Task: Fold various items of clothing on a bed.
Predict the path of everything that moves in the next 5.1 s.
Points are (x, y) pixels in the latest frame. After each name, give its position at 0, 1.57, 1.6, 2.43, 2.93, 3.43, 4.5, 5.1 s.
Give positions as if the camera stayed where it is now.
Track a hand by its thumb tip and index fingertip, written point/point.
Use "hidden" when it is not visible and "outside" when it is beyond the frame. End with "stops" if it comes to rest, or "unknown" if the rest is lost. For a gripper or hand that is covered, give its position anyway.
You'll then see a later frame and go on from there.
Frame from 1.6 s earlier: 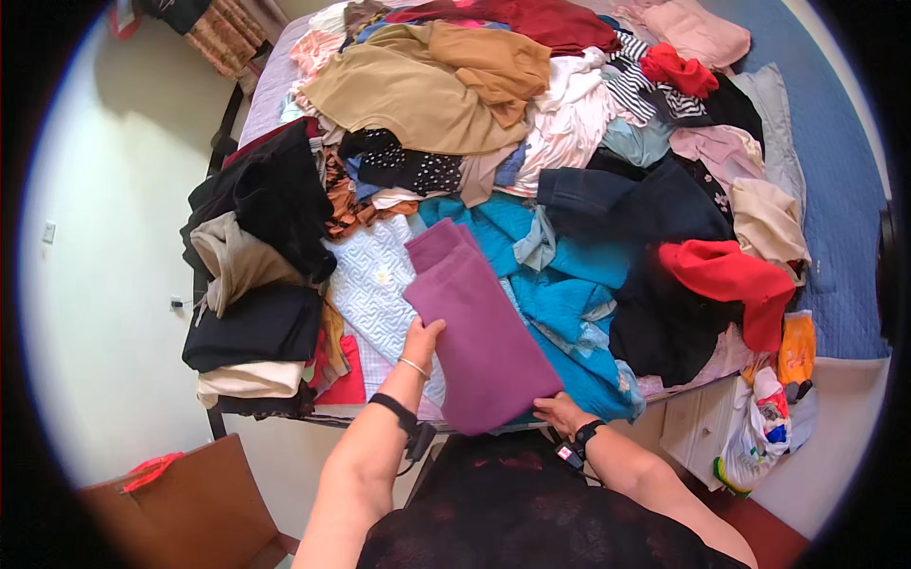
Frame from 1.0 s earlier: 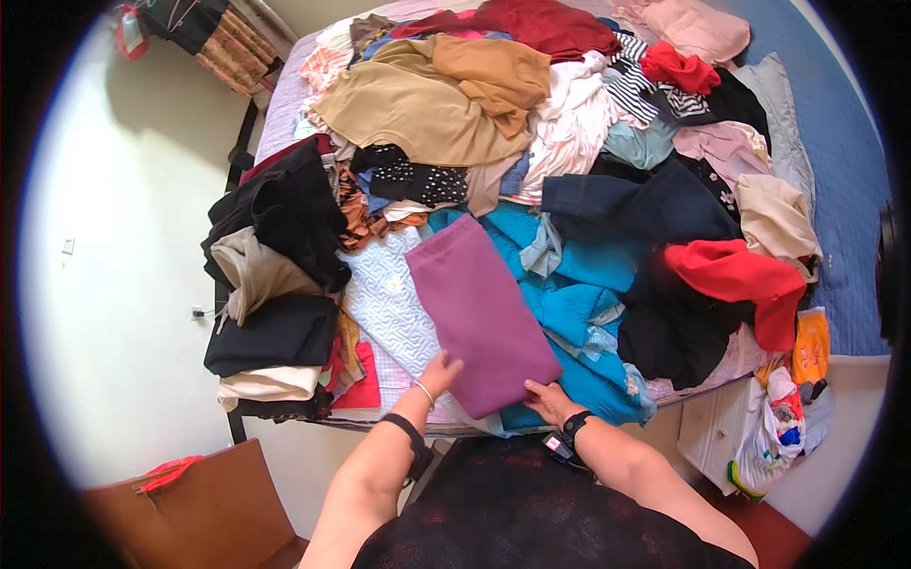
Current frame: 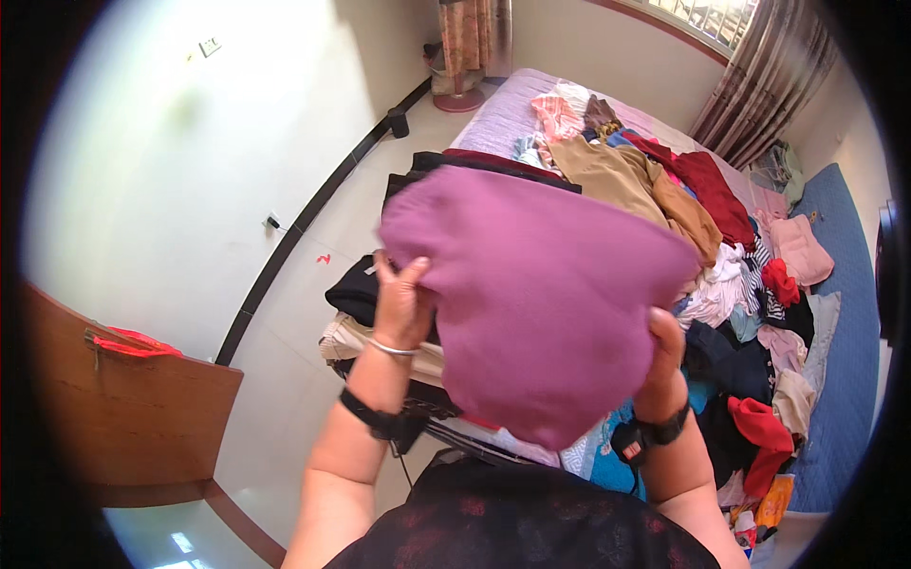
folded purple garment: (538, 296) (443, 318) stops
dark blue jeans: (726, 363) (726, 363) (726, 363) (720, 362) (682, 403) (646, 397) (659, 426) (619, 424)
left hand: (427, 267)/(404, 237) (525, 442)/(519, 414) (528, 450)/(521, 424) (606, 461)/(595, 448) (701, 449)/(681, 437) (658, 407)/(659, 383) (636, 378)/(634, 359) (591, 450)/(585, 438)
right hand: (657, 309)/(617, 292) (720, 433)/(717, 435) (727, 427)/(724, 428) (742, 397)/(740, 392) (694, 472)/(690, 463) (691, 478)/(686, 466) (667, 509)/(663, 507) (670, 474)/(680, 473)

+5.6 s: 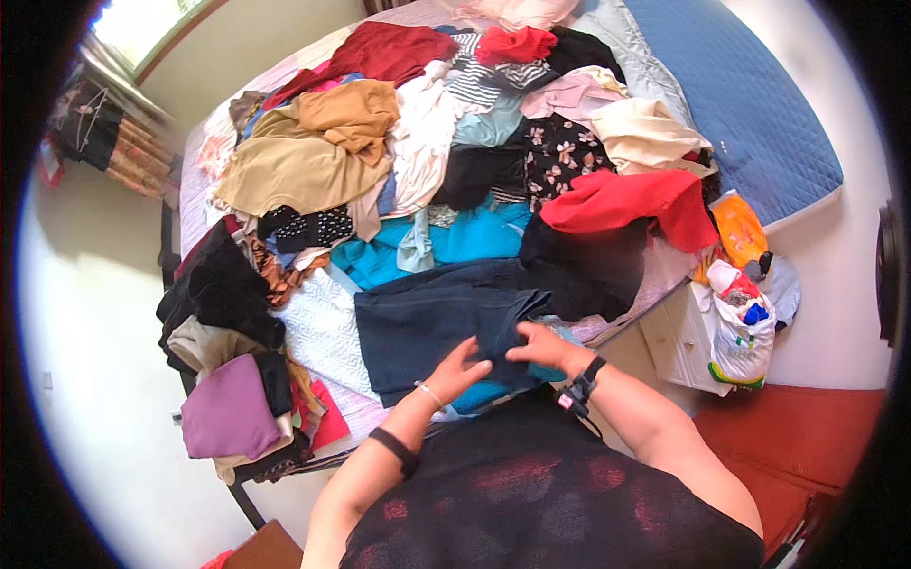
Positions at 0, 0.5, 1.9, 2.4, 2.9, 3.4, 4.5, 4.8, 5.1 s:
dark blue jeans: (448, 327) (418, 345) (420, 364) (410, 371) (406, 359) (357, 370) (356, 357) (432, 357) (463, 361)
left hand: (485, 364)/(477, 347) (442, 381)/(449, 360) (352, 369)/(386, 362) (364, 385)/(378, 360) (361, 403)/(389, 394) (290, 395)/(298, 388) (186, 438)/(185, 412) (256, 439)/(251, 414) (323, 415)/(310, 403)
right hand: (510, 357)/(508, 343) (458, 370)/(439, 342) (475, 318)/(433, 325) (451, 354)/(427, 351) (391, 448)/(352, 418) (441, 397)/(408, 373) (531, 302)/(534, 286) (642, 280)/(641, 260) (591, 300)/(586, 286)

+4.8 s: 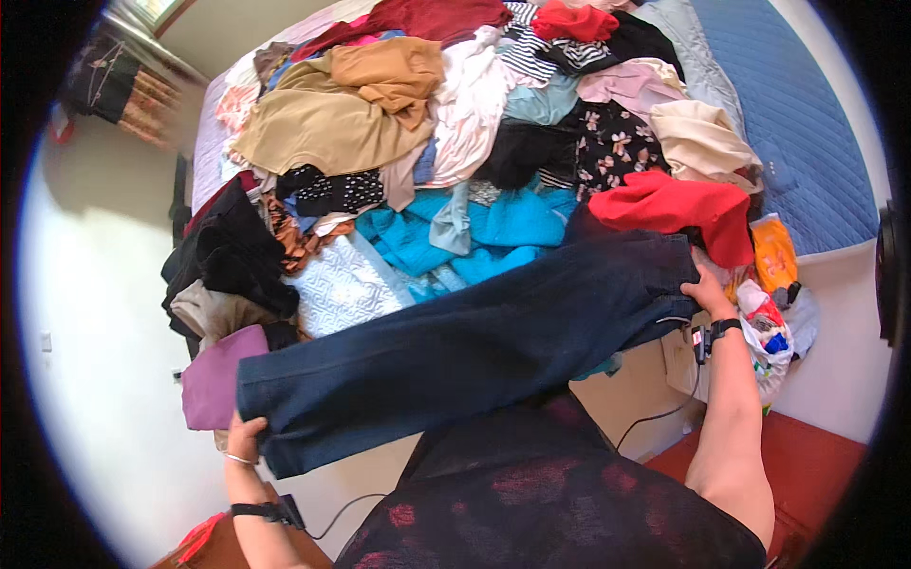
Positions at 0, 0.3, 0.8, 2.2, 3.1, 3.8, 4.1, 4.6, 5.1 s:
dark blue jeans: (463, 349) (488, 350) (493, 353) (520, 358) (501, 350) (487, 353) (496, 352) (489, 315) (478, 382)
left hand: (262, 424)/(257, 394) (333, 393)/(320, 379) (407, 358)/(411, 337) (388, 471)/(387, 460) (324, 364)/(329, 356) (333, 343)/(338, 340) (347, 353)/(344, 343) (248, 347)/(243, 340) (212, 331)/(208, 321)
right hand: (684, 292)/(685, 271) (628, 303)/(624, 288) (625, 286)/(612, 267) (714, 333)/(712, 328) (668, 244)/(666, 240) (654, 255)/(645, 242) (640, 258)/(633, 254) (727, 287)/(721, 271) (755, 265)/(751, 251)

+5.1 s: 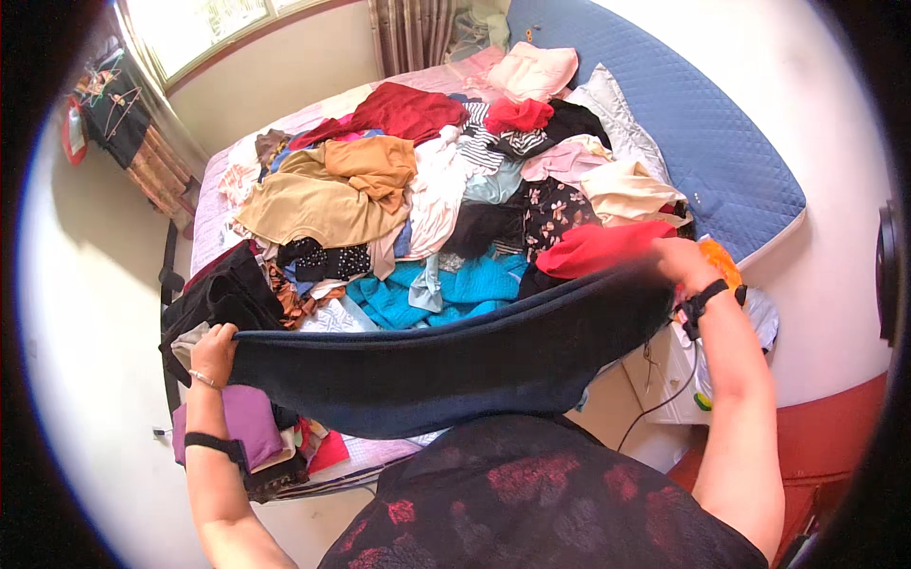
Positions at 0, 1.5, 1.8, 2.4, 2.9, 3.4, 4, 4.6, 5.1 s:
dark blue jeans: (455, 367) (522, 362) (515, 376) (514, 383) (511, 387) (430, 409) (404, 388) (243, 419) (216, 424)
bright red garment: (601, 248) (601, 248) (601, 248) (601, 248) (601, 248) (601, 248) (601, 248) (601, 248) (629, 246)
left hand: (233, 344)/(232, 333) (581, 397)/(602, 385) (469, 409)/(471, 390) (456, 401)/(438, 395) (446, 395)/(441, 387) (347, 412)/(344, 408) (295, 390)/(292, 378) (209, 456)/(201, 449) (367, 464)/(350, 450)
right hand: (666, 261)/(660, 252) (593, 358)/(581, 361) (614, 356)/(598, 363) (573, 360)/(580, 357) (591, 369)/(603, 358) (515, 396)/(524, 384) (479, 372)/(471, 358) (429, 396)/(423, 385) (609, 256)/(608, 252)

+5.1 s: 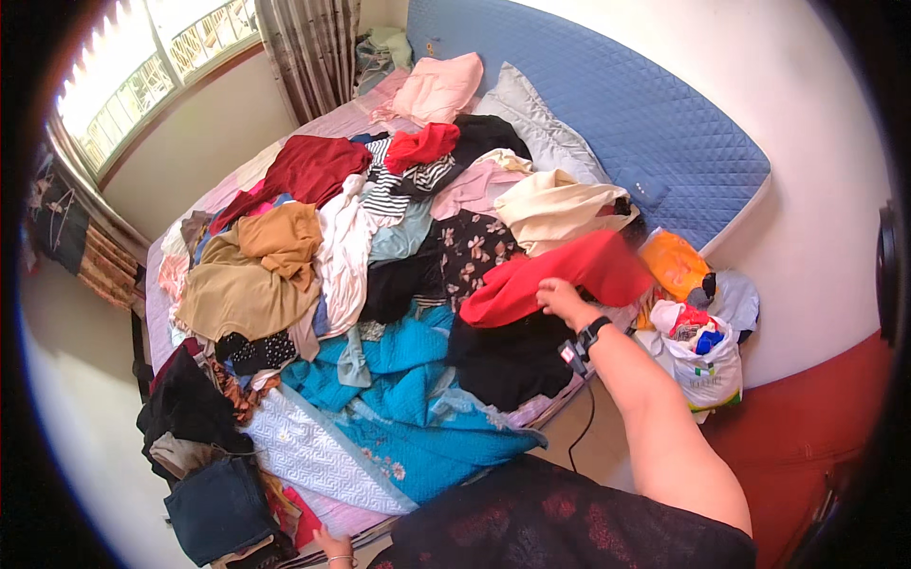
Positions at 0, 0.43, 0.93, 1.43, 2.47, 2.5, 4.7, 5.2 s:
cream cloth: (561, 209) (559, 211) (520, 169) (367, 485) (258, 473) (261, 478) (169, 369) (315, 402)
bright red garment: (558, 277) (576, 261) stops
left hand: (343, 535)/(325, 524) (418, 520)/(407, 509) (408, 511)/(396, 500) (404, 502)/(374, 480) (125, 518)/(133, 493) (122, 509)/(135, 486) (106, 506)/(88, 485) (285, 525)/(286, 517)
right hand: (536, 295)/(537, 287) (565, 229)/(568, 227) (484, 193)/(469, 190) (438, 506)/(422, 501) (209, 385)/(185, 356) (219, 440)/(193, 412) (411, 338)/(392, 331) (469, 397)/(462, 397)

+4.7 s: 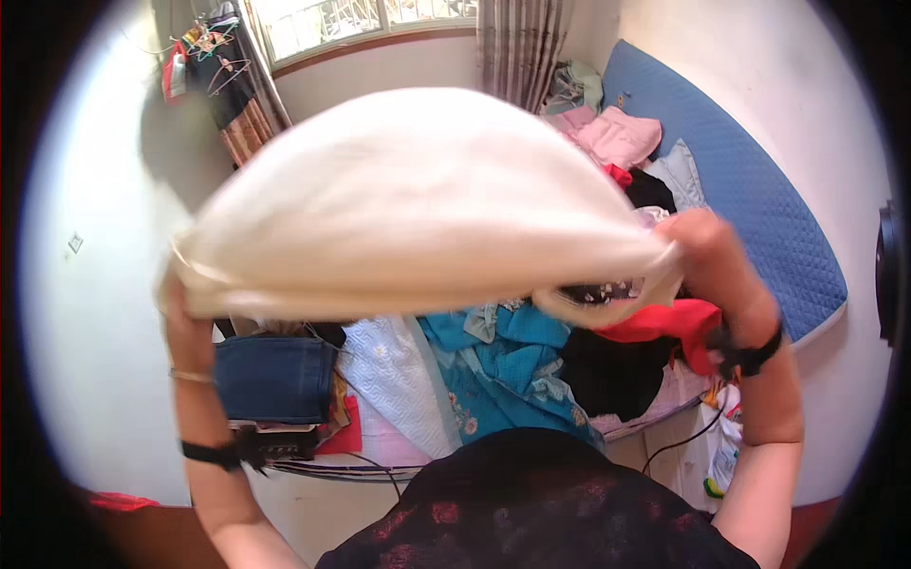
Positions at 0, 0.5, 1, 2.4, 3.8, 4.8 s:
dark blue jeans: (273, 378) (273, 378) (273, 378) (273, 378) (269, 380) (368, 362)
cream cloth: (420, 206) (457, 326) (484, 375) (474, 362) (352, 345) (352, 345)
left hand: (195, 284)/(186, 255) (336, 423)/(339, 417) (359, 491)/(359, 489) (444, 482)/(440, 473) (204, 390)/(197, 393) (338, 455)/(364, 448)
right hand: (672, 245)/(666, 237) (586, 374)/(579, 373) (606, 433)/(598, 426) (627, 445)/(630, 436) (434, 457)/(435, 446) (331, 337)/(331, 330)

